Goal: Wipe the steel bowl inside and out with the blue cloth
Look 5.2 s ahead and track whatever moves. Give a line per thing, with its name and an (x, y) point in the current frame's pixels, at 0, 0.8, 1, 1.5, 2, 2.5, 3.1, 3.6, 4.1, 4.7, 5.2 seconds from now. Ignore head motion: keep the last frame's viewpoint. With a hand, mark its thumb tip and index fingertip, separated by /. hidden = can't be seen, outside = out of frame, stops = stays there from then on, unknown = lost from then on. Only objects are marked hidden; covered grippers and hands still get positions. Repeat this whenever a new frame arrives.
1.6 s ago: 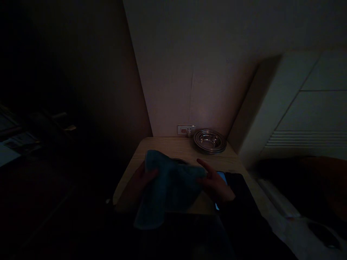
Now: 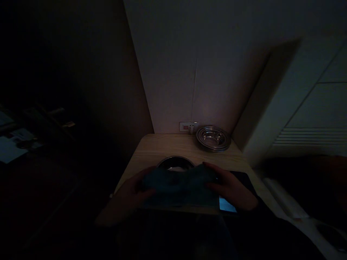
blue cloth: (179, 187) (179, 189) (179, 193) (183, 202) (172, 172) (169, 170) (161, 172) (155, 178) (157, 180) (179, 181) (183, 182)
left hand: (156, 185)/(154, 166) (174, 172)/(177, 171) (171, 176)/(172, 173) (166, 182)/(164, 182) (157, 175)/(160, 173) (155, 175)/(159, 173) (153, 174)/(156, 170) unknown
right hand: (206, 185)/(201, 166) (184, 180)/(180, 173) (185, 180)/(183, 174) (185, 190)/(182, 189) (173, 175)/(169, 170) (170, 180)/(164, 176) (164, 177)/(160, 174) (159, 188)/(150, 176) (159, 189)/(152, 179) (171, 198)/(165, 191) (172, 202)/(167, 193)

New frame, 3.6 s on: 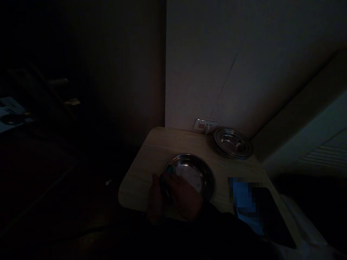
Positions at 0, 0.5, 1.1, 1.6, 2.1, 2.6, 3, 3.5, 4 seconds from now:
blue cloth: (168, 181) (171, 184) (195, 188) (200, 190) stops
right hand: (172, 193)/(161, 176) (173, 195)/(164, 181) (186, 206)/(178, 197) (187, 212)/(181, 200) (186, 203)/(180, 193) (187, 209)/(180, 196) (190, 210)/(183, 196) (190, 209)/(183, 198) (187, 203)/(181, 193)

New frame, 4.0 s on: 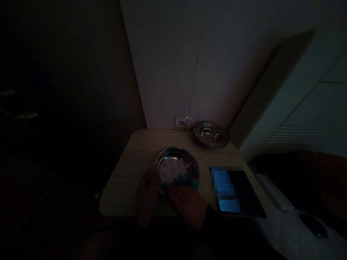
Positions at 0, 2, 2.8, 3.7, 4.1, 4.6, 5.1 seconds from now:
wide steel bowl: (175, 171) (180, 178) (176, 176) (175, 178) (175, 181) (178, 180) (180, 183)
blue cloth: (179, 183) (176, 185) (183, 171) (191, 183) (173, 192) (190, 188) (190, 186)
left hand: (154, 170)/(156, 168) (156, 173)/(157, 166) (154, 172)/(156, 165) (153, 166)/(155, 164) (148, 170)/(153, 175) (153, 169)/(155, 172) (156, 172)/(158, 170)
right hand: (170, 198)/(164, 189) (170, 200)/(162, 193) (183, 186)/(173, 185) (186, 210)/(177, 206) (160, 211)/(155, 205) (177, 209)/(169, 203) (185, 209)/(177, 208)

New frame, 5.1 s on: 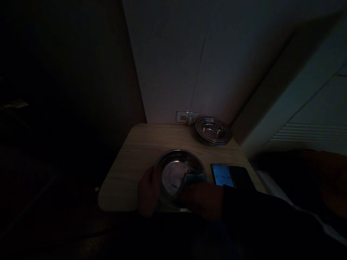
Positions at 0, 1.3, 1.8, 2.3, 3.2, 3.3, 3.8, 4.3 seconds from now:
wide steel bowl: (180, 179) (178, 177) (175, 177) (180, 179) (181, 178) (180, 176) (184, 173) (177, 169)
blue cloth: (190, 183) hidden (197, 179) (176, 151) (176, 164) (169, 168) (166, 166) (162, 181)

